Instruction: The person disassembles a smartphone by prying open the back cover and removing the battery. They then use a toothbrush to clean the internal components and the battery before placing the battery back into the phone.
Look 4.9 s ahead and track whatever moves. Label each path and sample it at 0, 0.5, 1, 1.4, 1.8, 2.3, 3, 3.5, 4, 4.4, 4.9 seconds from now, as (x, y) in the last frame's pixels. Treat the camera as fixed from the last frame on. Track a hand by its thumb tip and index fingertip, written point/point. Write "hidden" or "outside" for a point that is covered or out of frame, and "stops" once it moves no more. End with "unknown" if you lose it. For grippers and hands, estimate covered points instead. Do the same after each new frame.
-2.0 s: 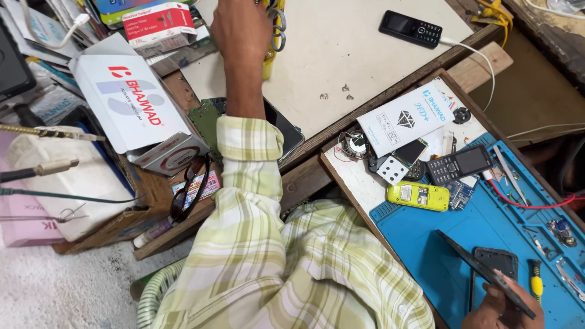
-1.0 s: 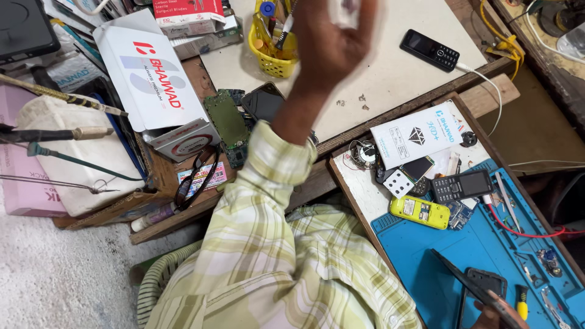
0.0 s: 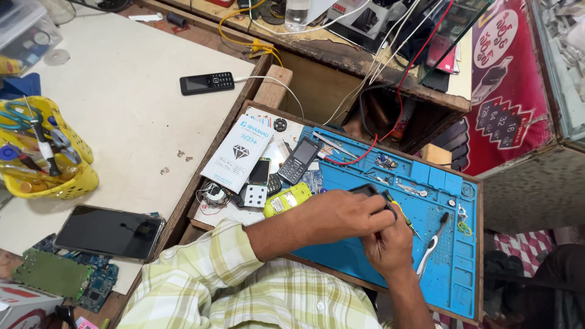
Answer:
opened black smartphone: (375, 196) (360, 214) (364, 206) (360, 205) (361, 217) (360, 218) (362, 221) stops
pink and blue toothbrush: (364, 232) (362, 238) (426, 232) (402, 229) (381, 241) (392, 240) (376, 253) (377, 255) (414, 247) (404, 263) (410, 269)
left hand: (372, 227)/(380, 218) (319, 235)/(384, 190) (361, 219)/(386, 194) (363, 215)/(379, 189) (357, 225)/(386, 200) (354, 224)/(383, 200) (361, 233)/(388, 208) (359, 234)/(389, 210) (362, 231)/(387, 207) (362, 231)/(387, 207) (359, 233)/(393, 213)
right hand: (357, 220)/(366, 210) (355, 248)/(373, 232) (420, 237)/(403, 223) (392, 234)/(409, 211) (377, 251)/(381, 229) (390, 250)/(394, 227) (377, 263)/(379, 241) (377, 264)/(379, 245) (406, 250)/(419, 232) (394, 268)/(406, 253) (407, 279)/(409, 257)

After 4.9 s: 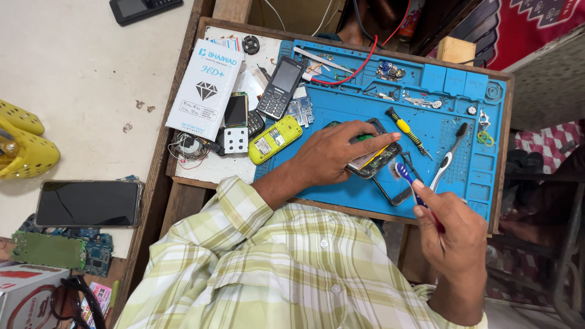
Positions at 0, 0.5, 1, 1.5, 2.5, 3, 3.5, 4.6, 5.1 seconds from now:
pink and blue toothbrush: (419, 195) (407, 193) (406, 186) (382, 191) (387, 180) (366, 185) (412, 180) (405, 163) (409, 163)
left hand: (360, 162)/(398, 136) (363, 162)/(401, 138) (369, 166)/(393, 133) (362, 164)/(389, 130) (356, 163)/(386, 132) (363, 165)/(387, 131) (360, 163)/(392, 140) (378, 152)/(400, 132) (375, 149)/(395, 133)
right hand: (416, 204)/(417, 183) (408, 206)/(405, 184) (399, 194)/(402, 174) (385, 199)/(383, 180) (382, 188)/(388, 170) (370, 190)/(372, 174) (407, 187)/(417, 166) (397, 185)/(401, 154) (404, 178)/(415, 148)

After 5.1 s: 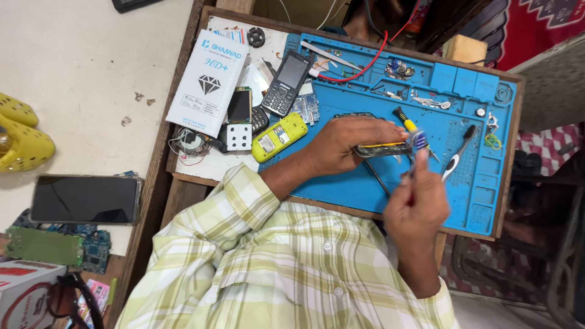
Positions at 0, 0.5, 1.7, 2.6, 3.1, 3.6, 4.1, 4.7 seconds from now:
opened black smartphone: (378, 144) (377, 144) (377, 142) (373, 155) (361, 155) (364, 150) (368, 160) (374, 162)
pink and blue toothbrush: (416, 164) (411, 169) (409, 165) (436, 161) (426, 155) (406, 155) (413, 152) (418, 157)
left hand: (382, 150)/(403, 135) (377, 149)/(397, 134) (378, 150)/(397, 134) (377, 170)/(398, 147) (354, 210)/(402, 143) (374, 199)/(391, 147) (370, 197)/(389, 149) (376, 195)/(391, 150)
right hand: (409, 180)/(423, 150) (398, 176)/(423, 152) (397, 174)/(418, 150) (421, 168)/(463, 146) (422, 169)/(424, 144) (401, 166)/(397, 159) (401, 176)/(399, 158) (401, 180)/(403, 160)

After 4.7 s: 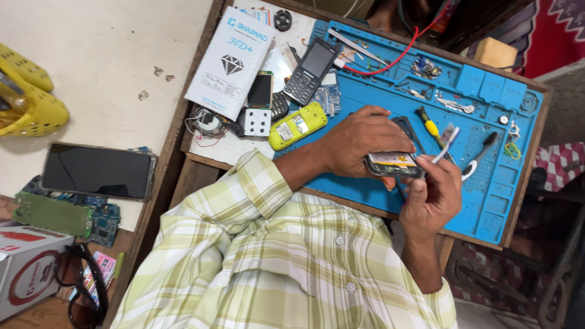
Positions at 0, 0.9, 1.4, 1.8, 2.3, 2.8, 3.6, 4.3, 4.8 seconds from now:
opened black smartphone: (391, 160) (390, 163) (398, 161) (397, 155) (396, 153) (398, 153) (403, 138) (392, 133) (388, 135)
pink and blue toothbrush: (437, 159) (436, 172) (456, 167) (455, 166) (442, 156) (436, 166) (427, 170) (414, 165) (408, 167)
left hand: (389, 194)/(410, 150) (392, 206)/(414, 156) (392, 204)/(432, 152) (391, 207)/(431, 144) (393, 200)/(421, 139) (399, 199)/(426, 140) (407, 183)/(423, 112) (400, 170)/(399, 98) (396, 174)/(394, 102)
right hand: (418, 181)/(421, 160) (409, 175)/(419, 169) (420, 177)/(438, 163) (422, 170)/(447, 156) (422, 171)/(423, 162) (431, 176)/(427, 167) (419, 178)/(419, 170) (391, 177)/(402, 166) (386, 177)/(395, 166)

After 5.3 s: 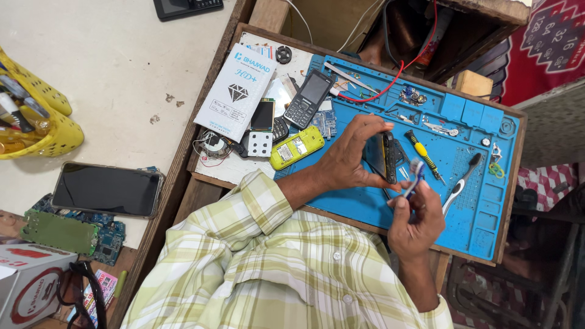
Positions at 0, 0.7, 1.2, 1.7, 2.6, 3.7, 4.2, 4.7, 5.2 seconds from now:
opened black smartphone: (381, 157) (391, 165) (383, 142) (362, 117) (385, 160) (384, 162) (387, 170) stops
pink and blue toothbrush: (409, 190) (412, 203) (390, 202) (407, 187) (413, 194) stops
thin metal pry tool: hidden hidden hidden hidden (443, 129) (452, 129) (483, 128) (400, 172) (399, 172)
left hand: (394, 192)/(386, 125) (395, 186)/(399, 137) (388, 169)/(389, 114) (376, 142)/(370, 87) (389, 168)/(406, 155) (385, 167)/(400, 158) (387, 176)/(401, 166) stops
right hand: (401, 198)/(421, 181) (406, 210)/(413, 184) (393, 211)/(400, 189) (399, 200)/(405, 178) (449, 133)/(447, 121) (461, 128)/(460, 123) (490, 130)/(489, 127) (412, 179)/(417, 179) (410, 179)/(416, 179)

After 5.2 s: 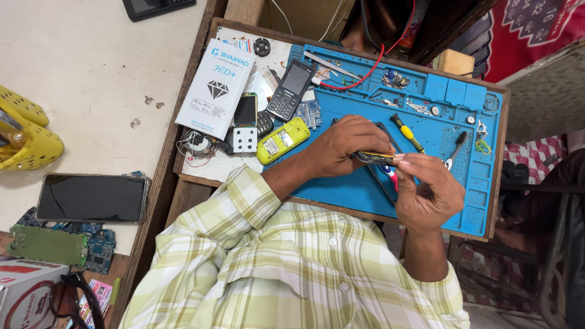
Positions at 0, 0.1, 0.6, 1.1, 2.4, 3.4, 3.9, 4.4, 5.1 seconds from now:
right hand: (397, 162)/(403, 162) (396, 162)/(402, 162) (395, 167)/(391, 166) (389, 164)/(393, 167) (396, 163)/(403, 160) (389, 161)/(393, 164) (387, 161)/(396, 164) (406, 159)/(415, 156) (383, 155)/(392, 158)

